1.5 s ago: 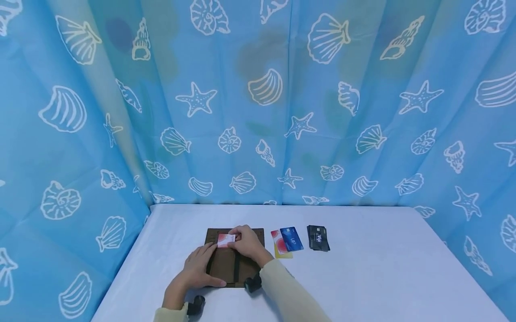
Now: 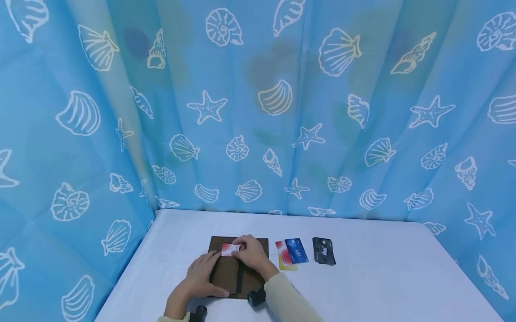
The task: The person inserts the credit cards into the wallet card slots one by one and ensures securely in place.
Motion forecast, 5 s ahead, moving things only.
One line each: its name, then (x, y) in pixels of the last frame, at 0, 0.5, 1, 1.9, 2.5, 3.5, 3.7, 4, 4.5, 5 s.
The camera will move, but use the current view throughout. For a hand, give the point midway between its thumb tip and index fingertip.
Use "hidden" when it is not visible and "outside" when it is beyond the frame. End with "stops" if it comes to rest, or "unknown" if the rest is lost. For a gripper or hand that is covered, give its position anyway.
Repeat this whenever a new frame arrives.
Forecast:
right hand: (238, 242) (237, 244) (237, 245) (237, 245) (237, 246) (235, 247) (234, 247) (234, 247) (233, 249) (232, 251)

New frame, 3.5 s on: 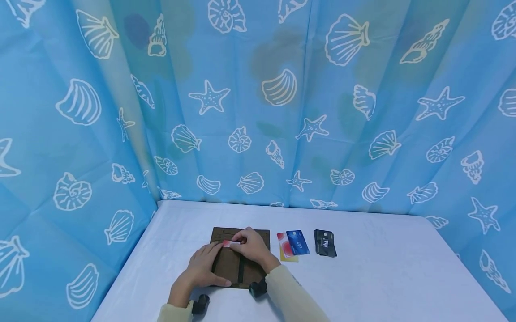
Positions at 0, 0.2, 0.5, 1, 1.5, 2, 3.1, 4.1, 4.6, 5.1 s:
right hand: (236, 239) (236, 239) (236, 239) (235, 241) (234, 243) (232, 242) (232, 245) (249, 240) (269, 234) (281, 230)

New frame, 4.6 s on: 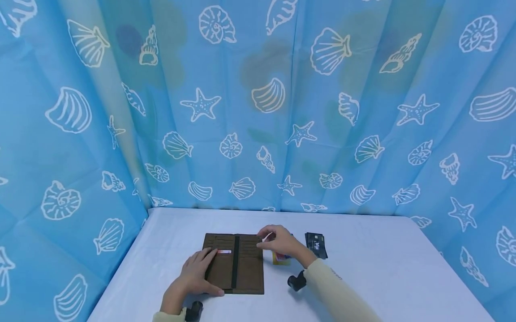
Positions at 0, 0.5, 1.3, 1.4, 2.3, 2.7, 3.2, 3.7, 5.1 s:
blue credit card: (288, 256) (288, 256) (289, 245) (289, 246) (289, 244) (289, 244) (290, 246) (288, 248) (290, 243)
right hand: (261, 237) (273, 233) (280, 236) (281, 237) (283, 237) (283, 238) (284, 240) (283, 241) (287, 230)

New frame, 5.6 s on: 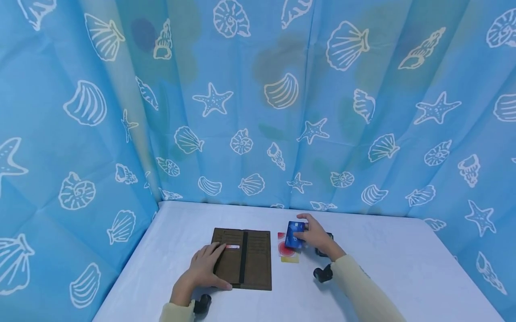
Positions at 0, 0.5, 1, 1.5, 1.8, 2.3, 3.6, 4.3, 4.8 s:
blue credit card: (295, 235) (295, 230) (293, 228) (291, 223) (291, 221) (286, 220) (262, 222) (252, 223) (242, 226)
right hand: (298, 222) (300, 220) (297, 219) (296, 215) (295, 213) (291, 211) (267, 212) (257, 213) (246, 216)

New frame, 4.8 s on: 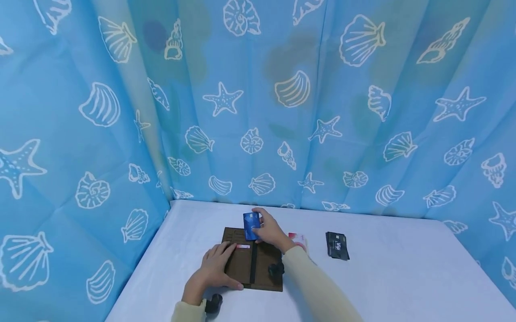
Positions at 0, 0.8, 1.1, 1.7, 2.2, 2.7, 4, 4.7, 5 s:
blue credit card: (252, 226) (246, 229) (244, 230) (243, 229) (243, 231) (243, 231) (243, 238) stops
right hand: (256, 216) (250, 220) (248, 220) (247, 219) (246, 221) (247, 223) (249, 232) stops

